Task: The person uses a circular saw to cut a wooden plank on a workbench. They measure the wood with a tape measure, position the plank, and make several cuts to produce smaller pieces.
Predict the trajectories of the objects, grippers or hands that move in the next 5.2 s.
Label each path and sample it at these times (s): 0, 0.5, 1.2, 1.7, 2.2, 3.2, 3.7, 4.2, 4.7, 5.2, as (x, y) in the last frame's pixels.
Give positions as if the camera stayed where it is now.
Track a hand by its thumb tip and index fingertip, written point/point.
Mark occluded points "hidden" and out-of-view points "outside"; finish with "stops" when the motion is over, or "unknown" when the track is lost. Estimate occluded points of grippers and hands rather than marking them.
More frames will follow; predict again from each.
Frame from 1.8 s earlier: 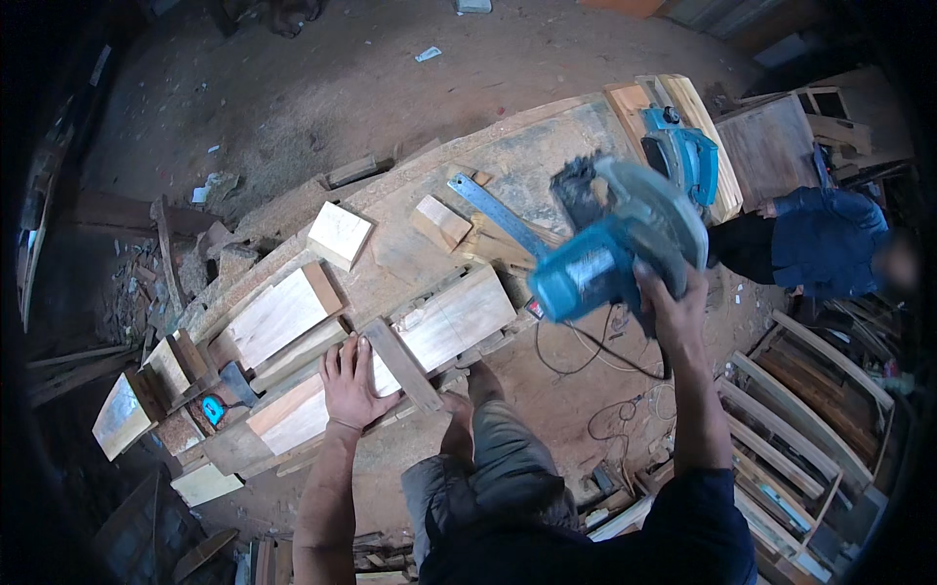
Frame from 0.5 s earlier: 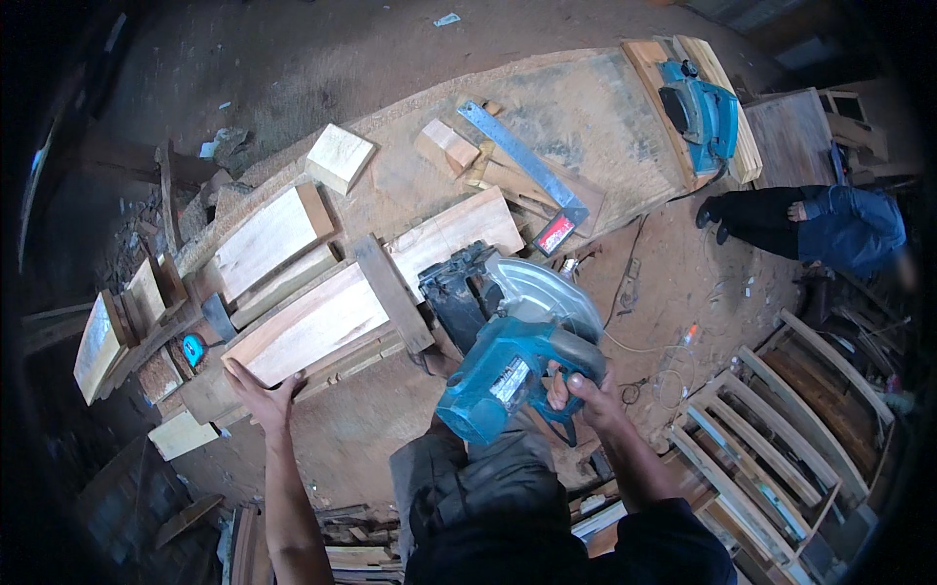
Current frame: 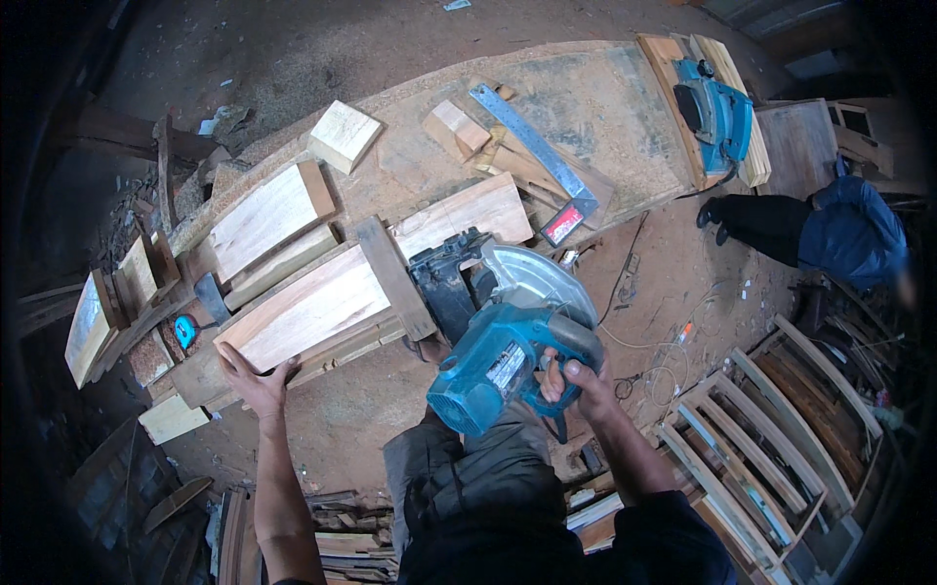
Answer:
teal circular saw: (507, 333) (507, 333) (520, 342) (523, 335) (508, 331) (509, 333) (505, 326) (501, 320) (497, 309) (486, 288)
left hand: (288, 360)/(221, 342) (311, 350)/(246, 313) (244, 355)/(219, 364) (247, 345)/(224, 348) (373, 315)/(341, 255) stops
right hand: (568, 365)/(548, 353) (562, 365)/(547, 355) (574, 385)/(559, 368) (580, 379)/(564, 363) (562, 364)/(548, 353) (557, 367)/(544, 357) (553, 361)/(542, 351) (552, 356)/(543, 350) (550, 345)/(541, 342) (543, 328)/(535, 323)

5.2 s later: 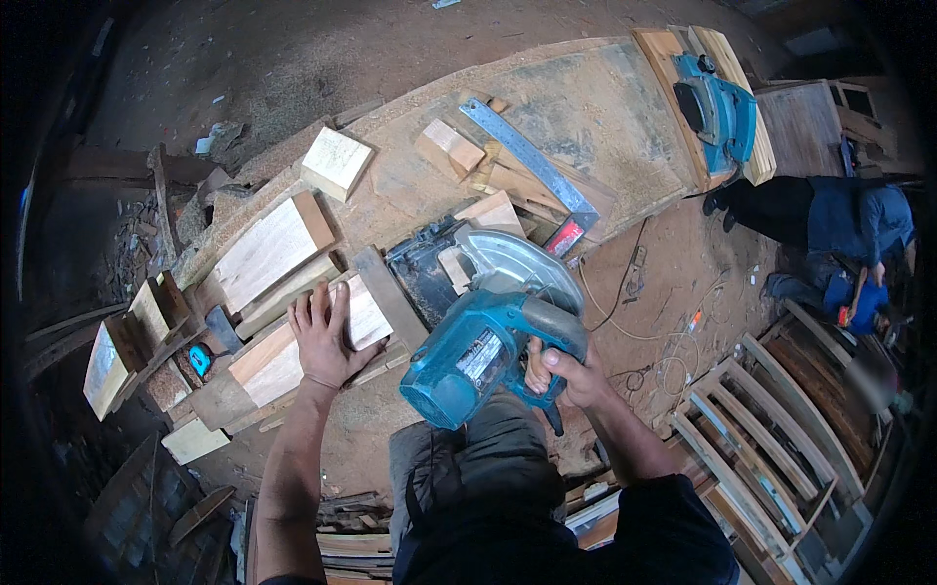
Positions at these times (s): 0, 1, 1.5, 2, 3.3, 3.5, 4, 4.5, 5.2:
teal circular saw: (485, 322) (462, 278) (437, 231) (603, 85) (593, 101) stops
pale pinkish wooden plank: (348, 314) (348, 314) (348, 314) (348, 314) (268, 380) (231, 408) (203, 431) (198, 432) (181, 376)
left hand: (381, 344)/(344, 285) (383, 342)/(343, 289) (383, 345)/(342, 293) (385, 347)/(341, 299) (222, 432)/(192, 399) (206, 447)/(178, 424) (203, 443)/(174, 440) (196, 429)/(213, 404) (186, 374)/(191, 383)
right hand: (542, 356)/(535, 350) (527, 308)/(506, 299) (490, 260)/(475, 255) (591, 113)/(604, 106) (407, 295)/(404, 257) (319, 374)/(321, 331) (230, 408)/(241, 395) (254, 469)/(221, 445) (242, 424)/(225, 390)

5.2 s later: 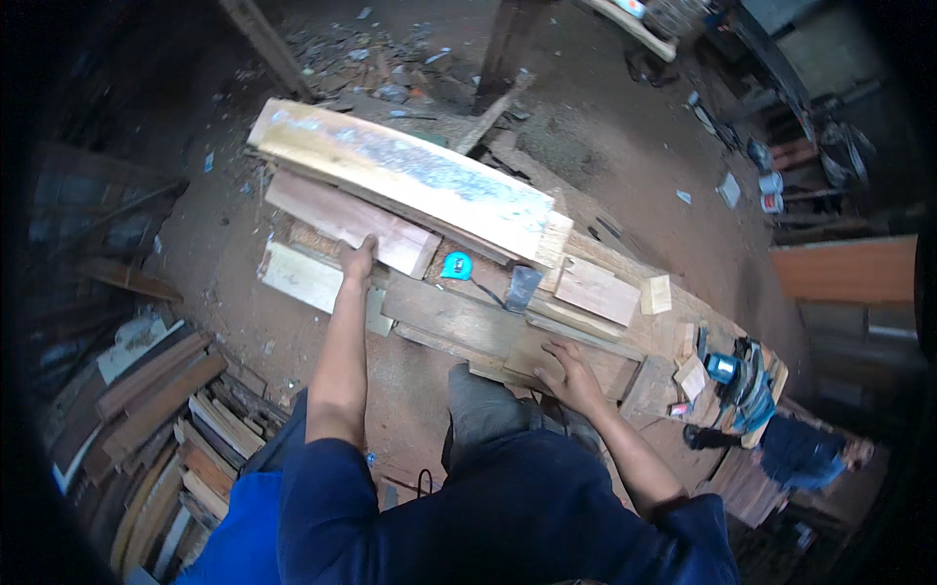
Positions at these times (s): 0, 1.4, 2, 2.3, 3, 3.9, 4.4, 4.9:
blue-stained wooden plank: (407, 173) (506, 343) (537, 352) (534, 352) (529, 355) (538, 351) (567, 357) (576, 358)
left hand: (372, 235)/(348, 238) (381, 286)/(383, 279) (390, 283)/(391, 282) (380, 315)/(383, 304) (388, 319)/(382, 308) (410, 293)/(396, 287) (464, 316)/(441, 308) (480, 322)/(454, 310)
right hand: (539, 375)/(547, 345) (574, 401)/(591, 354) (605, 374)/(622, 368) (604, 394)/(614, 384) (597, 399)/(606, 388) (618, 373)/(627, 363) (635, 382)/(639, 377) (637, 375)/(641, 368)

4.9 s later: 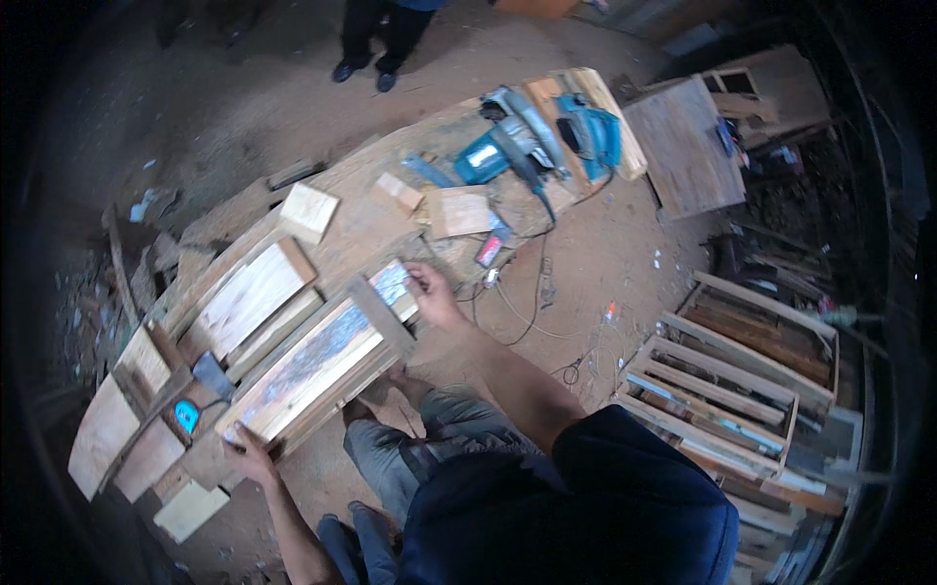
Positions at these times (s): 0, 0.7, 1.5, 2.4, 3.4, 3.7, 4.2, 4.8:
blue-stained wooden plank: (319, 354) (324, 351) (318, 350) (333, 345) (328, 348) (328, 348) (325, 345) (335, 338)
left hand: (238, 425)/(229, 430) (303, 405)/(255, 369) (222, 423)/(215, 439) (234, 413)/(214, 427) (689, 471)/(654, 430) (580, 473)/(571, 442) (330, 349)/(299, 325) (326, 381)/(286, 343)
right hand: (403, 282)/(402, 269) (406, 319)/(367, 275) (388, 293)/(389, 281) (402, 281)/(404, 274) (398, 277)/(399, 271) (396, 277)/(397, 272) (392, 275)/(391, 275) (398, 275)/(396, 270)

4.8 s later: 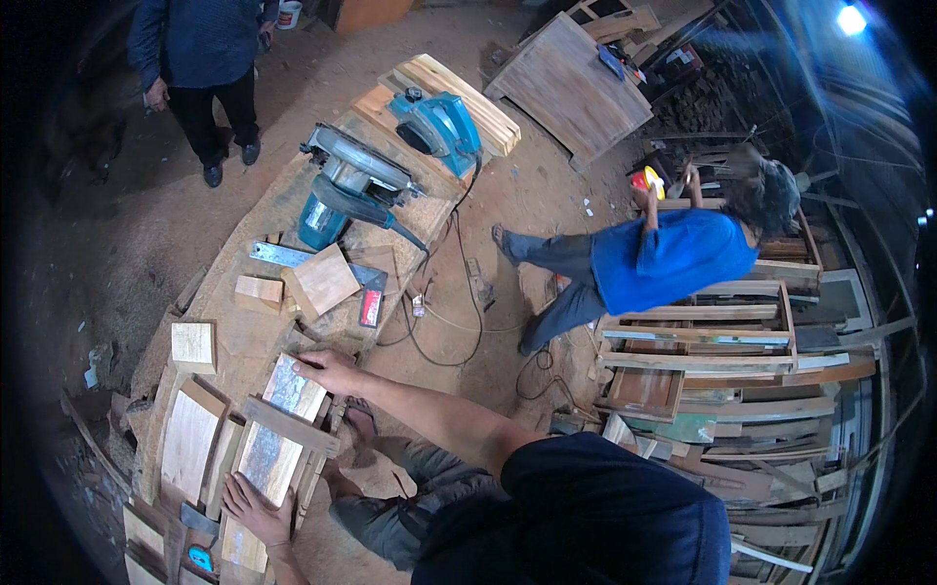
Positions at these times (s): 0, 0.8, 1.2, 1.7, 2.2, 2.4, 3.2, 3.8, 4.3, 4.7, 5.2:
left hand: (285, 491)/(233, 474) (290, 488)/(238, 470) (291, 490)/(241, 470) (295, 493)/(245, 473) (292, 488)/(247, 471) (295, 488)/(246, 468) (296, 487)/(248, 466) (300, 473)/(252, 446) stops
right hand: (295, 372)/(297, 362) (298, 369)/(307, 369) (304, 363)/(305, 366) (309, 372)/(309, 371) (320, 364)/(319, 364) (317, 360)/(315, 363) (317, 358)/(314, 357) (312, 359)/(312, 365) (299, 370)/(301, 354) (309, 377)/(312, 355) (345, 340)/(342, 306)

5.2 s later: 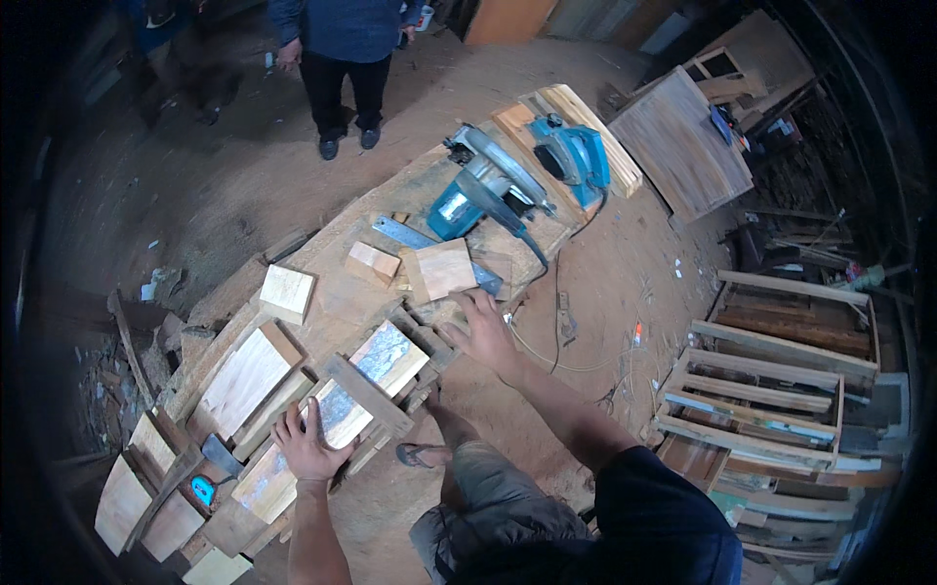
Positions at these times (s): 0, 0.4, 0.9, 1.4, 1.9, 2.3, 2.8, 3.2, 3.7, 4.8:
teal circular saw: (485, 186) (485, 186) (485, 186) (502, 169) (529, 321) (482, 385) (475, 385) (470, 393) (478, 387) (477, 395)
square wooden offcut: (444, 269) (440, 280) (502, 240) (516, 239) stops
right hand: (449, 329)/(456, 297) (436, 311)/(427, 264) (492, 257)/(504, 221) (506, 188)/(515, 172) (581, 334)/(581, 332) (534, 395)/(530, 385) (530, 395)/(519, 384) (524, 408)/(513, 396) stops

